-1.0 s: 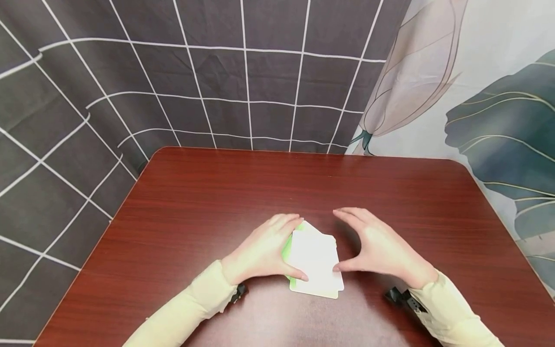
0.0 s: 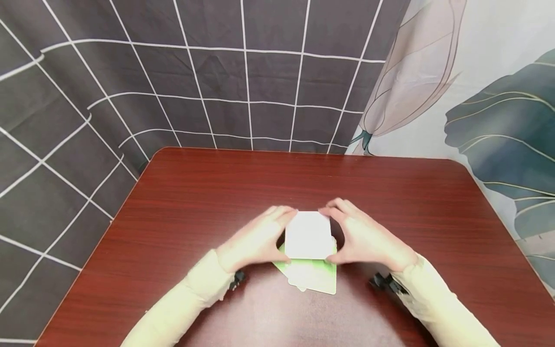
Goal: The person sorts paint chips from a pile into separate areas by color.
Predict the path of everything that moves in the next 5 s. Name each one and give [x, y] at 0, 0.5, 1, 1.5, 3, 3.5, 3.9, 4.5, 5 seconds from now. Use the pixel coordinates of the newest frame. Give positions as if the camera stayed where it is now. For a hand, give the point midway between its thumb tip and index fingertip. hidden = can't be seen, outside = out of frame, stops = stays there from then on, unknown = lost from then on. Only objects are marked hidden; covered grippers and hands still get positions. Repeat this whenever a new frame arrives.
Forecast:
pale pink paint chip: [308, 234] [268, 184] [261, 191] stops
green paint chip: [312, 269] [312, 269] [312, 269] [312, 269] [315, 265] [315, 265] [317, 265] [330, 221] [337, 185]
left hand: [297, 237] [259, 184] [252, 190] [268, 183] [311, 263] [311, 263] [311, 265] [322, 221] [331, 185]
right hand: [325, 236] [283, 185] [275, 191] [282, 177] [330, 272] [331, 272] [332, 271] [347, 225] [353, 186]

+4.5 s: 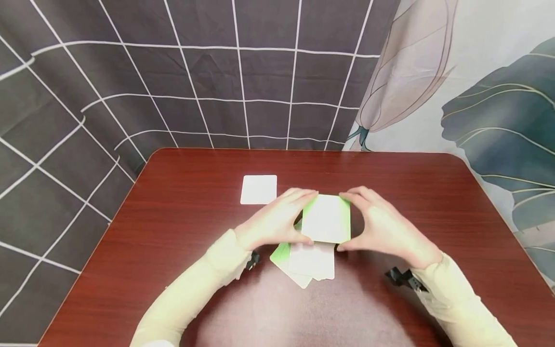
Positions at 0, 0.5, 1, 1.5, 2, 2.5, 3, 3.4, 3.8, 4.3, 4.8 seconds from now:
green paint chip: [326, 219] [335, 182] [329, 191] stops
pale pink paint chip: [311, 256] [311, 256] [311, 256] [311, 256] [311, 256] [311, 256] [311, 256] [313, 254] [314, 253] [314, 246] [305, 223]
left hand: [319, 219] [328, 182] [325, 190] [324, 178] [318, 179] [313, 214] [309, 244] [309, 256] [309, 257] [309, 247] [298, 225]
right hand: [344, 222] [350, 183] [343, 192] [345, 182] [345, 188] [336, 218] [331, 238] [329, 254] [329, 260] [331, 250] [322, 226]

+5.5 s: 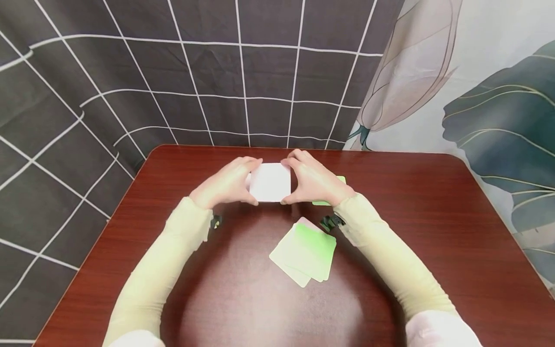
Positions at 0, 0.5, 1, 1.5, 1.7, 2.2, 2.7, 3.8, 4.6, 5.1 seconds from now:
pale pink paint chip: [271, 182] [260, 186] stops
green paint chip: [310, 252] [310, 252] [310, 252] [310, 252] [310, 252] [310, 252] [310, 250] [316, 230] [339, 173] [331, 188]
left hand: [263, 182] [254, 184] [253, 184] [269, 175] [279, 187] [300, 222] [306, 247] [312, 228] [334, 173] [327, 188]
right hand: [285, 184] [273, 186] [272, 183] [295, 174] [310, 184] [327, 221] [326, 253] [334, 234] [354, 176] [345, 189]

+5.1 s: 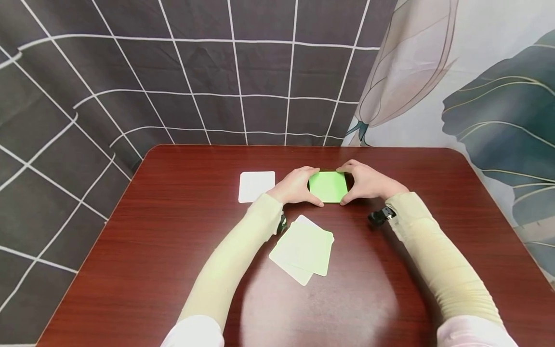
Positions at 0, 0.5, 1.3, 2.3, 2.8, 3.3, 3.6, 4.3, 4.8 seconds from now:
green paint chip: [307, 248] [307, 248] [307, 248] [307, 249] [307, 247] [314, 234] [321, 220] [331, 178] [328, 186]
left hand: [326, 185] [327, 175] [319, 195] [305, 249] [306, 247] [307, 233] [312, 220] [324, 178] [322, 186]
right hand: [343, 186] [343, 179] [336, 204] [325, 253] [325, 256] [332, 239] [340, 223] [347, 178] [343, 185]

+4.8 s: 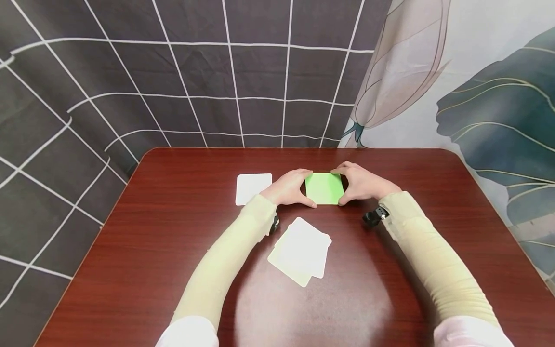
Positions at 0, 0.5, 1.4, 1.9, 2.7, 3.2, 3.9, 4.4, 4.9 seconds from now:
pale pink paint chip: [304, 250] [304, 250] [304, 250] [304, 252] [306, 246] [296, 219] [255, 177] [250, 188] [252, 189]
left hand: [319, 187] [320, 183] [303, 231] [300, 249] [301, 246] [291, 217] [250, 177] [246, 188] [245, 187]
right hand: [340, 187] [339, 180] [329, 221] [319, 250] [320, 250] [310, 221] [268, 178] [263, 188] [263, 187]

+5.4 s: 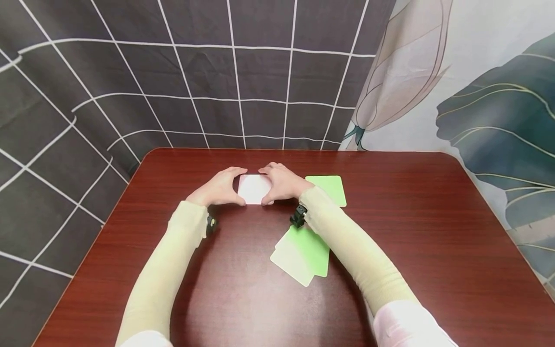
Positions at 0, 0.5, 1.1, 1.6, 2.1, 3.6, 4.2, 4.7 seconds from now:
green paint chip: [307, 251] [307, 251] [307, 251] [307, 251] [307, 250] [325, 196] [326, 185] [325, 190]
left hand: [249, 186] [268, 192] [290, 223] [303, 244] [305, 249] [317, 196] [319, 183] [319, 188]
right hand: [264, 185] [279, 177] [310, 193] [325, 224] [325, 252] [340, 198] [339, 184] [339, 189]

